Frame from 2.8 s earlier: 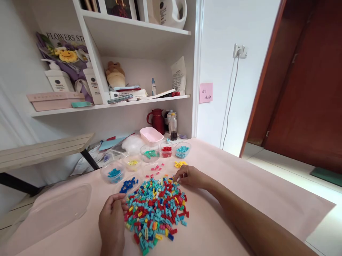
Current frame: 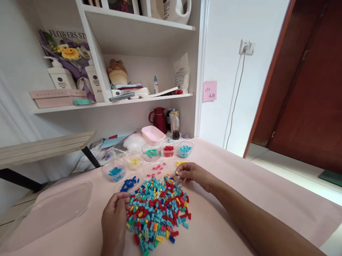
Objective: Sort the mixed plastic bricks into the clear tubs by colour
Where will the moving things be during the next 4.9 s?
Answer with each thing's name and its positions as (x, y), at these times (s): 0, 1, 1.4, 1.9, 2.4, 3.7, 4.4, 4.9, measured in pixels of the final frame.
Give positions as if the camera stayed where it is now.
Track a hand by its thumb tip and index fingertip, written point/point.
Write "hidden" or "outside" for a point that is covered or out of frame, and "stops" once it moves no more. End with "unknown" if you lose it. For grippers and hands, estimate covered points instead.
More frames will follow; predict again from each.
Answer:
small yellow brick: (177, 173) (177, 168) (176, 169) (176, 171) (173, 177) hidden (187, 181) hidden
right hand: (178, 175)/(178, 176) (179, 170)/(179, 165) (178, 170)/(177, 165) (177, 173)/(175, 167) (176, 182)/(171, 172) (189, 182)/(186, 183) (190, 178)/(189, 180) (192, 185)/(188, 183)

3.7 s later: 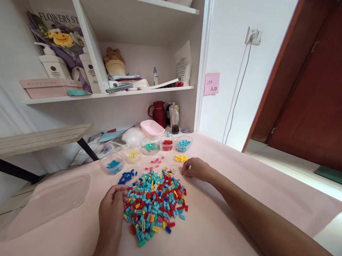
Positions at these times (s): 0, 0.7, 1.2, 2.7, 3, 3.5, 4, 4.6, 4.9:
left hand: (122, 193)/(126, 189) (122, 193)/(126, 189) (122, 194)/(126, 189) (116, 190)/(121, 190) (111, 191)/(117, 189) (111, 191)/(117, 188) (113, 190)/(118, 187) stops

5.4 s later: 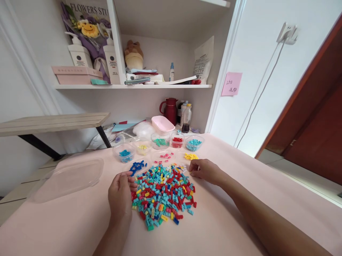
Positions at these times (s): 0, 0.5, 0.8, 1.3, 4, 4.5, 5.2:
small yellow brick: hidden hidden (191, 173) (183, 168) hidden hidden hidden
right hand: (194, 175)/(193, 173) (198, 176)/(195, 175) (196, 175)/(193, 174) (187, 169)/(186, 169) (217, 208)/(210, 218) (190, 163)/(184, 164) (190, 169)/(181, 164)

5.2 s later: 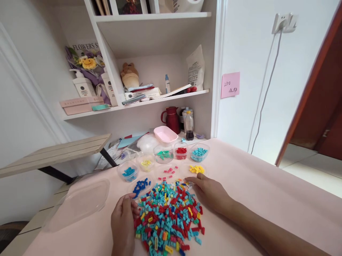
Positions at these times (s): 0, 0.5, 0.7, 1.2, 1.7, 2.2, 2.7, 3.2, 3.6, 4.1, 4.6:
right hand: (196, 186)/(186, 180) (201, 184)/(191, 180) (199, 186)/(189, 181) (201, 187)/(191, 184) (200, 187)/(189, 185) (199, 190)/(188, 190) (200, 187)/(190, 187) (200, 188)/(191, 188) (200, 188)/(189, 188) (204, 182)/(196, 181) (203, 185)/(195, 185)

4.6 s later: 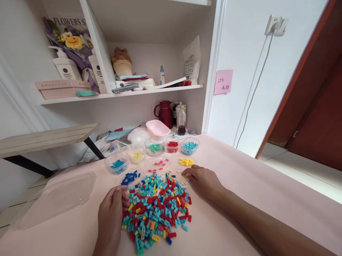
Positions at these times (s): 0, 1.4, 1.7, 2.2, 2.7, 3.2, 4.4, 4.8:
small yellow brick: (186, 176) (196, 167) stops
right hand: (191, 177)/(184, 176) (203, 156)/(199, 155) (195, 161)/(191, 164) (194, 181)/(185, 180) (189, 188)/(179, 184) (187, 185)/(188, 187) (187, 184)/(184, 183) (191, 187)/(185, 186)

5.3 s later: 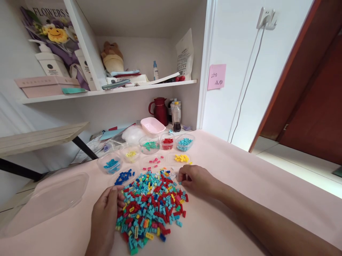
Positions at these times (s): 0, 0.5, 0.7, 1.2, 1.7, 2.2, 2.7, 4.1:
small light blue brick: (180, 183) (180, 183) (180, 182) (179, 172) (178, 163) (186, 135) hidden hidden
right hand: (187, 183)/(181, 184) (186, 183)/(180, 183) (185, 184)/(179, 183) (186, 184)/(182, 186) (183, 164)/(181, 165) (190, 137)/(186, 137) (184, 183)/(180, 181) (183, 179)/(178, 179)

